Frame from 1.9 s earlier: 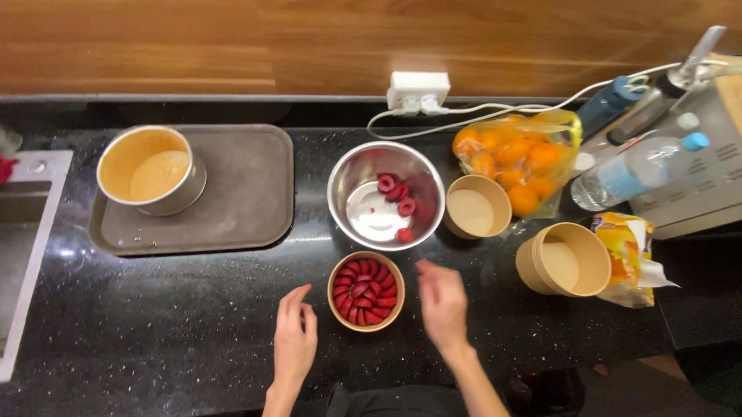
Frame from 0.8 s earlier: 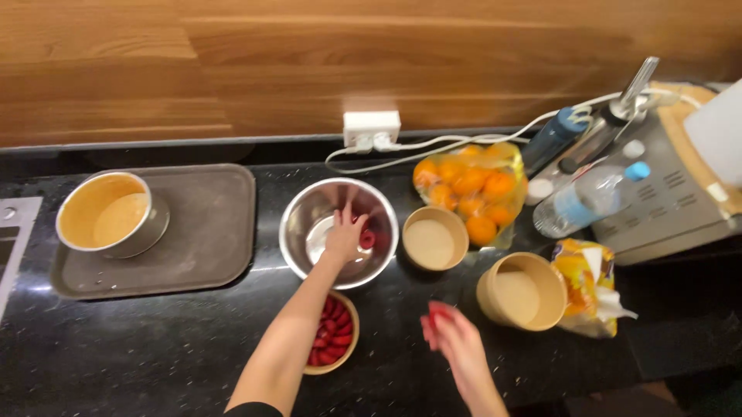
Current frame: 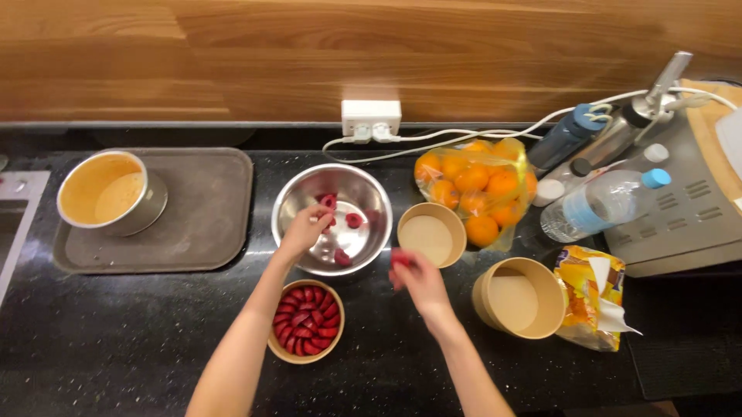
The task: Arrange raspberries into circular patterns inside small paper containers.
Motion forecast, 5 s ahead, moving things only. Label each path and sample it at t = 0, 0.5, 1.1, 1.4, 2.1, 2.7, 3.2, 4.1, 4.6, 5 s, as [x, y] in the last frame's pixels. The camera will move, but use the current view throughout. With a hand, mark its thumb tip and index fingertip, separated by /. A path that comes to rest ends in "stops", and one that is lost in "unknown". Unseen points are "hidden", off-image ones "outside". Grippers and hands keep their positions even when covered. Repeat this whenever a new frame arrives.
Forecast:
paper bowl of sliced red fruit: [305, 321] [305, 321] [305, 321] [305, 321] [305, 321] [305, 321] [301, 316] outside outside outside
round red fruit piece: [401, 257] [317, 294] [302, 295] [291, 303] [291, 303] [291, 303] [291, 303] outside outside outside
round red fruit piece: [354, 220] [354, 220] [354, 220] [354, 220] [367, 249] [319, 308] [319, 308] outside outside outside
round red fruit piece: [342, 257] [342, 257] [342, 257] [342, 257] [348, 244] [287, 338] [284, 329] outside outside outside
round red fruit piece: [328, 202] [328, 202] [328, 202] [328, 202] [328, 202] [328, 202] [325, 198] outside outside hidden
left hand: [331, 219]/[332, 214] [285, 314]/[287, 297] [290, 317]/[287, 305] [284, 314]/[279, 305] [346, 243]/[345, 227] [277, 331]/[265, 318] [278, 347]/[271, 353] outside outside outside
right hand: [396, 267]/[391, 258] [312, 300]/[316, 288] [302, 301]/[310, 291] [325, 257]/[326, 248] [345, 248]/[357, 240] [320, 288]/[328, 279] [321, 205]/[331, 195] outside outside outside

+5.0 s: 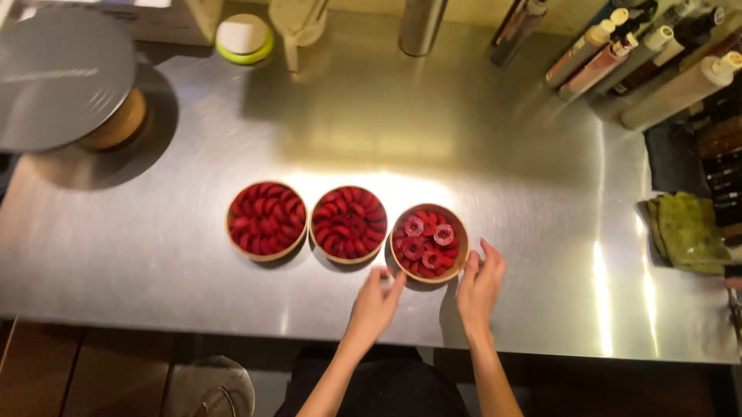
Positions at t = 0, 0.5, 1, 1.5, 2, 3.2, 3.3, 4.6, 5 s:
left hand: [402, 278]/[391, 279] [317, 263]/[311, 250] [327, 261]/[328, 248] [451, 235]/[448, 221] [458, 236]/[455, 218] [405, 211]/[407, 191] [428, 218]/[423, 204] [474, 243]/[467, 222] [471, 226]/[469, 221]
right hand: [472, 255]/[478, 242] [398, 244]/[402, 235] [411, 215]/[422, 203] [496, 217]/[507, 214] [472, 220]/[479, 211] [482, 207]/[487, 198] [471, 217]/[479, 210] [487, 228]/[501, 224] [489, 229]/[504, 225]

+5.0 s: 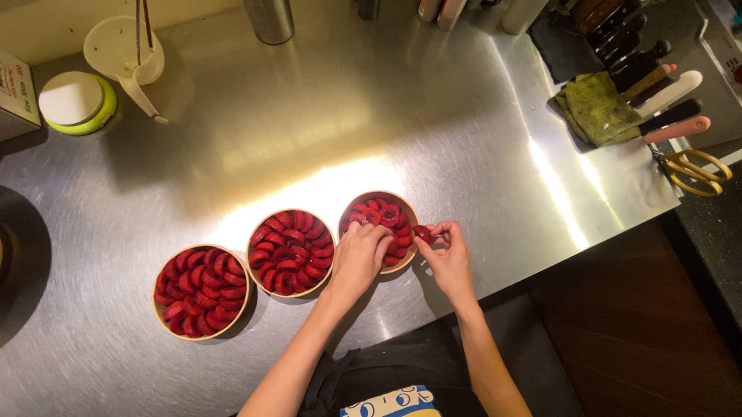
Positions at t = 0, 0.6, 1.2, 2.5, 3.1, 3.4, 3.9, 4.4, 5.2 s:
left hand: [390, 244]/[389, 237] [391, 254]/[390, 243] [364, 250]/[362, 240] [355, 243]/[352, 234] [351, 236]/[350, 226] [366, 238]/[359, 231] [369, 244]/[359, 224] [358, 248]/[361, 229] [373, 254]/[369, 240]
right hand: [418, 239]/[433, 233] [408, 240]/[420, 231] [394, 250]/[394, 233] [373, 237]/[378, 224] [385, 215]/[386, 201] [379, 206]/[386, 198] [370, 219]/[372, 206] [374, 229]/[366, 217] [377, 229]/[369, 220]

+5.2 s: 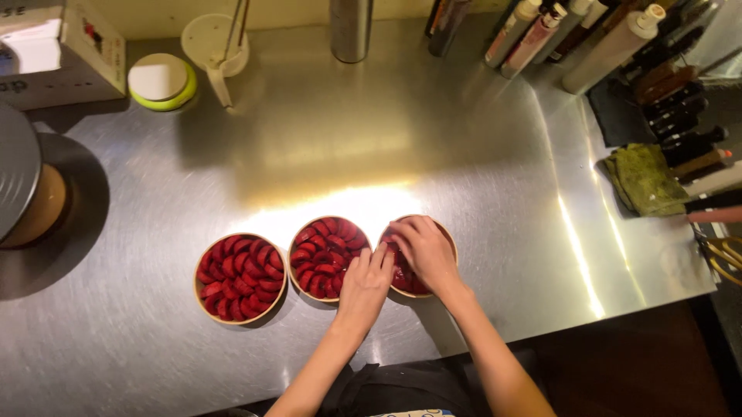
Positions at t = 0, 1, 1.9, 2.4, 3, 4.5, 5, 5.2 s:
left hand: [390, 268]/[387, 254] [308, 244]/[302, 231] [372, 266]/[367, 238] [342, 241]/[336, 225] [363, 250]/[357, 236] [291, 223]/[283, 215] [375, 264]/[380, 246] [376, 254]/[378, 240]
right hand: [397, 244]/[390, 234] [324, 238]/[329, 219] [382, 262]/[387, 238] [379, 240]/[388, 216] [367, 226]/[376, 209] [364, 224]/[360, 214] [404, 273]/[412, 249] [388, 264]/[397, 240]

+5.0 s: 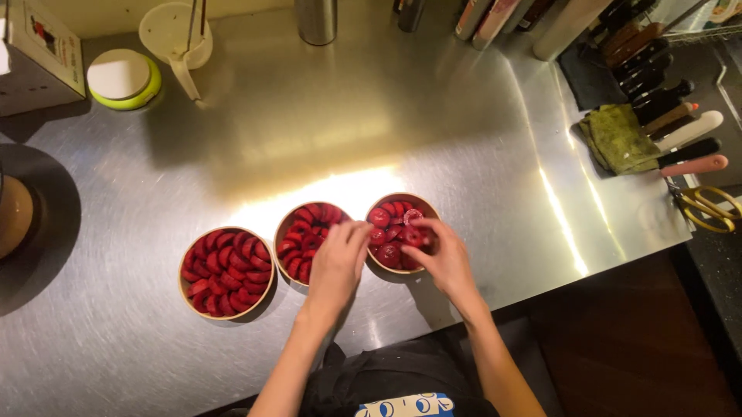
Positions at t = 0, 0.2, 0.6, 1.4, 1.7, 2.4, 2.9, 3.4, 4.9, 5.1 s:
left hand: [371, 245]/[375, 227] [371, 236]/[373, 222] [370, 236]/[368, 227] [380, 229]/[371, 203] [375, 206]/[382, 194] [370, 238]/[369, 237] [340, 207]/[334, 199] [368, 252]/[373, 235] [361, 239]/[344, 227] [361, 238]/[343, 225]
right hand: [400, 254]/[407, 230] [383, 246]/[391, 222] [394, 227]/[394, 202] [427, 205]/[428, 196] [419, 214]/[408, 208] [423, 243]/[427, 232] [380, 232]/[381, 220] [400, 228]/[393, 224] [399, 227]/[398, 212] [412, 225]/[410, 210]

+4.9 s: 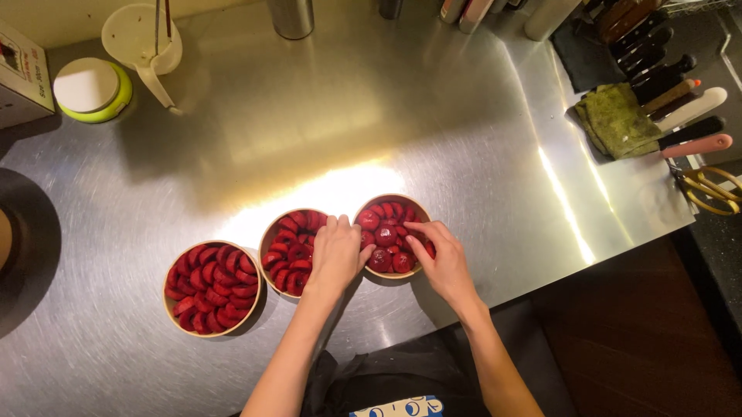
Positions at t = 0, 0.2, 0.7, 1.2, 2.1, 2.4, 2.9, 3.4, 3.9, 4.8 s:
left hand: [372, 248]/[354, 236] [372, 248]/[353, 235] [369, 278]/[369, 275] [352, 248]/[351, 243] [353, 233]/[361, 209] [397, 249]/[386, 220] [345, 236]/[338, 228] [303, 226]/[295, 201] [368, 236]/[364, 213] [287, 211]/[280, 208]
right hand: [411, 238]/[409, 222] [423, 235]/[422, 220] [403, 292]/[399, 277] [395, 250]/[402, 237] [409, 243]/[417, 232] [434, 247]/[441, 238] [441, 238]/[446, 229] stops

